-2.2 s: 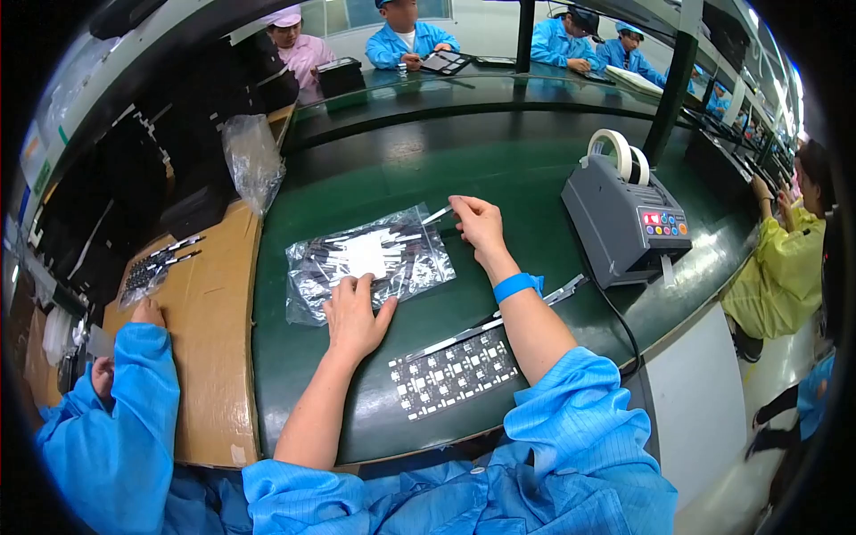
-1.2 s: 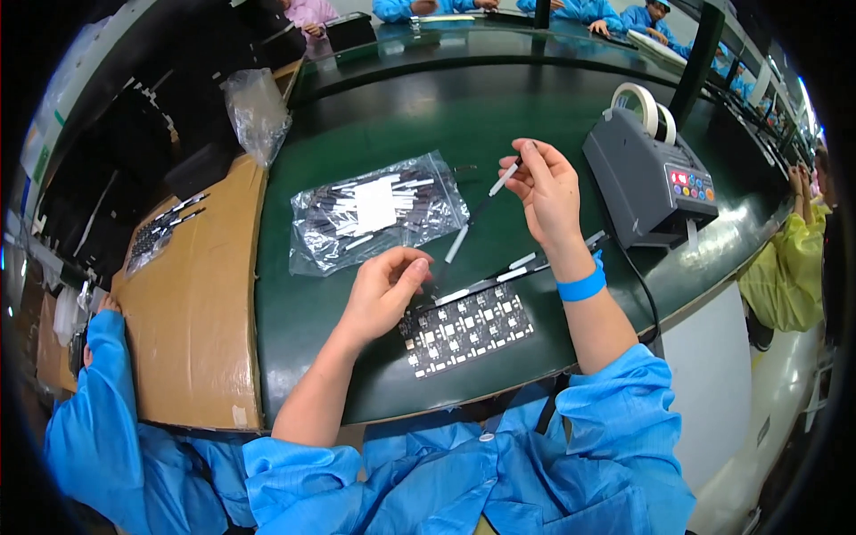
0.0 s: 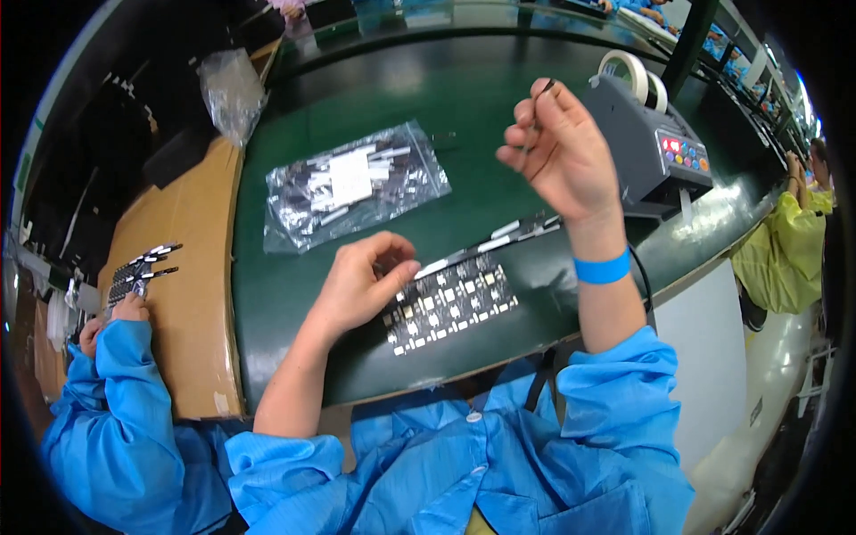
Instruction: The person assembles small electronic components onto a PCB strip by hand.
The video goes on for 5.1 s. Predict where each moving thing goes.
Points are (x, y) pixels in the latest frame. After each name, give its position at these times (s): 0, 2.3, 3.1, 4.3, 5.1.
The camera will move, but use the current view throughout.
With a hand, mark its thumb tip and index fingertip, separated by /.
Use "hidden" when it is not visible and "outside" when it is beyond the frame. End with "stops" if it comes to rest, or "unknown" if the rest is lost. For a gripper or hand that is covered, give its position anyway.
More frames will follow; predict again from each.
black and white flex cable: (531, 134) hidden hidden hidden (531, 277)
left hand: (417, 271)/(409, 261) (489, 338)/(490, 304) stops
right hand: (545, 99)/(533, 102) (512, 289)/(525, 285) stops

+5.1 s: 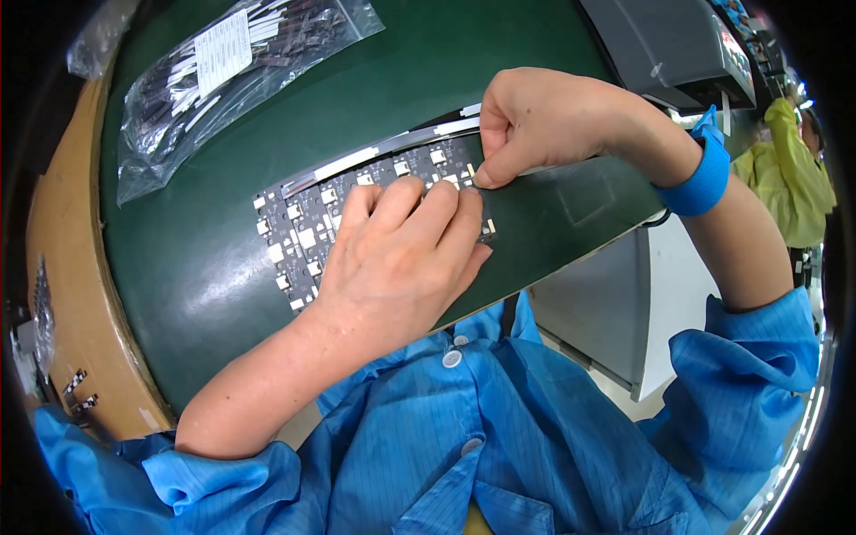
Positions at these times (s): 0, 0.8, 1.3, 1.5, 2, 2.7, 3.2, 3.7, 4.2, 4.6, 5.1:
black and white flex cable: (538, 170) (560, 173) (555, 172) (566, 163) (595, 168) (606, 178) (640, 219) stops
black and white flex cable: hidden hidden hidden hidden hidden hidden hidden outside outside outside (351, 71)
left hand: (460, 257)/(471, 201) (472, 257)/(469, 207) (466, 257)/(475, 202) (464, 255)/(470, 200) (462, 257)/(473, 199) (468, 250)/(475, 198) (479, 243)/(476, 195) (275, 100)/(220, 63) (287, 103)/(236, 70) (285, 96)/(228, 62) (366, 123)/(366, 62)
right hand: (494, 187)/(515, 168) (497, 182)/(522, 167) (498, 183)/(520, 170) (496, 183)/(517, 167) (496, 189)/(516, 168) (494, 183)/(514, 167) (456, 98)/(484, 91) outside outside unknown

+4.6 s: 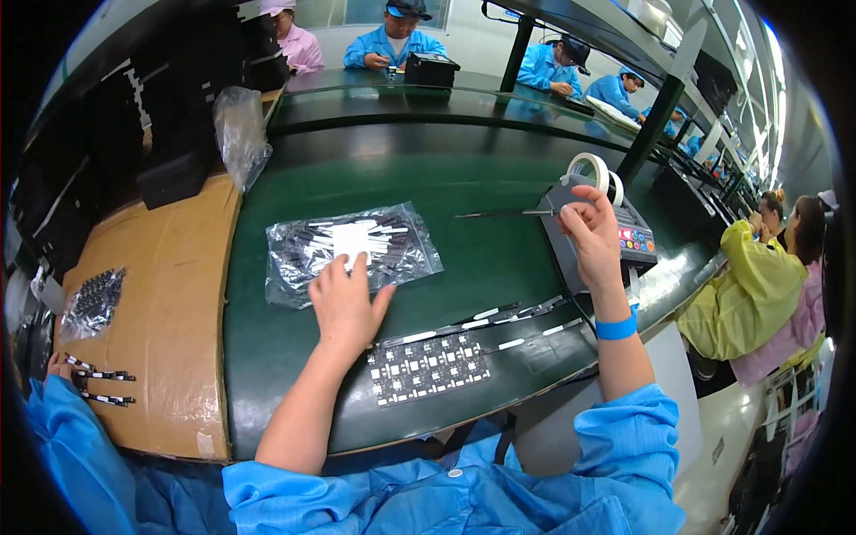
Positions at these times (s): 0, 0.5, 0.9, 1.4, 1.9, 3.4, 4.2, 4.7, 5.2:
black and white flex cable: (508, 213) (434, 293) (432, 286) (444, 296) (428, 303) (467, 348) (465, 352) (469, 348) (470, 347)
left hand: (386, 289)/(359, 256) (443, 314)/(440, 287) (401, 293)/(415, 293) (403, 296)/(406, 290) (422, 302)/(419, 294) (457, 391)/(457, 363) stops
right hand: (564, 208)/(571, 190) (524, 263)/(529, 237) (502, 296)/(508, 276) (497, 312)/(502, 299) (511, 285)/(505, 275) (474, 353)/(486, 351) stops

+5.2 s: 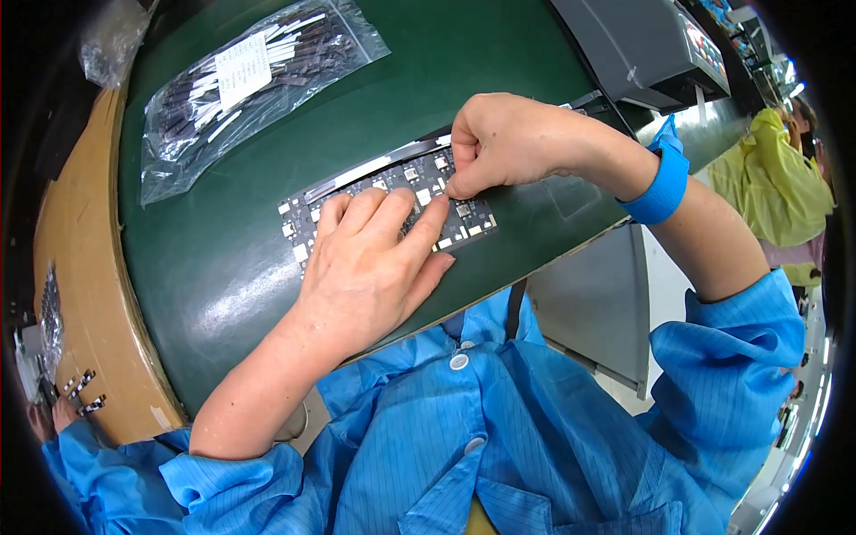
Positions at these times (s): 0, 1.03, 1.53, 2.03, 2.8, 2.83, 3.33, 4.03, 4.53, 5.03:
black and white flex cable: (451, 197) (541, 183) stops
black and white flex cable: hidden hidden hidden (353, 21) outside outside (343, 116) (271, 111) (220, 123) (256, 77)
left hand: (432, 261)/(440, 207) (442, 260)/(445, 201) (341, 168)/(311, 122) (300, 146)/(259, 113) (309, 142)/(274, 121) (308, 142)/(271, 121) (333, 139)/(356, 103) (319, 147)/(346, 128) (306, 152)/(356, 121) (301, 141)/(351, 140)
right hand: (460, 196)/(484, 182) (456, 158)/(472, 140) (384, 27)/(389, 7) (354, 22)/(361, 15) outside outside/(581, 1) (518, 80)/(520, 87) (401, 125)/(398, 127) (351, 132)/(344, 157) (343, 159)/(326, 173)

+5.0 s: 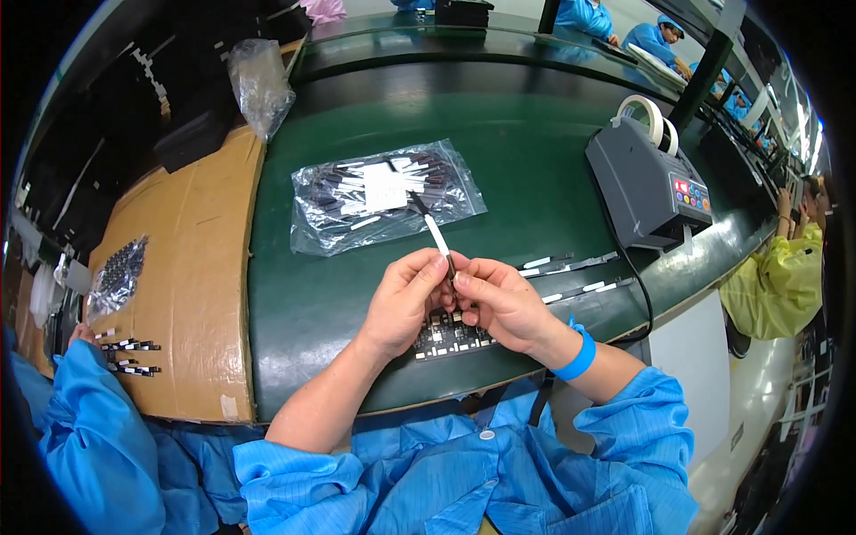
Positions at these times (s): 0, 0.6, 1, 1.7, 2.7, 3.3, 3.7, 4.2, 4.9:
black and white flex cable: (420, 206) (518, 250) (514, 274) (497, 274) (489, 308) (488, 308) (486, 308) (488, 306) (493, 304)
left hand: (441, 254)/(466, 262) (479, 305)/(476, 310) (469, 289)/(465, 292) (469, 292)/(470, 292) (496, 369)/(492, 324) unknown
right hand: (461, 271)/(447, 277) (499, 303)/(499, 287) (515, 281)/(518, 276) (483, 288)/(493, 282) (506, 314)/(516, 309) unknown

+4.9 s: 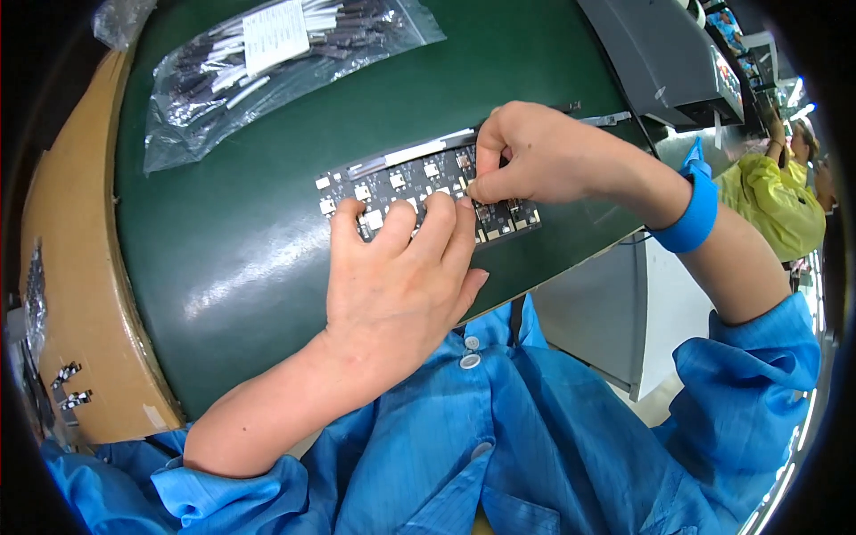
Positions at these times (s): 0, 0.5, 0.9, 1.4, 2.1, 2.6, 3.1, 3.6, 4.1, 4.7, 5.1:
black and white flex cable: (473, 197) (478, 214) (517, 204) (572, 191) (572, 191) (572, 191) (572, 191) (572, 191) hidden hidden hidden
black and white flex cable: hidden hidden hidden hidden (386, 2) (423, 1) outside (364, 86) (309, 34) (348, 61) (366, 46)
left hand: (464, 274)/(464, 206) (473, 277)/(464, 217) (474, 269)/(463, 205) (362, 129)/(311, 82) (377, 142)/(325, 92) (375, 142)/(324, 92) (360, 133)/(309, 90) (372, 94)/(398, 91) (348, 97)/(378, 98) (372, 117)/(366, 124) (405, 138)/(394, 141)
right hand: (484, 194)/(503, 189) (475, 198)/(492, 191) (474, 166)/(488, 152) (414, 14)/outside (387, 2)/(389, 1) outside (682, 6)/(677, 11) (568, 60)/(568, 62) (403, 175)/(412, 177) (425, 146)/(396, 161) outside

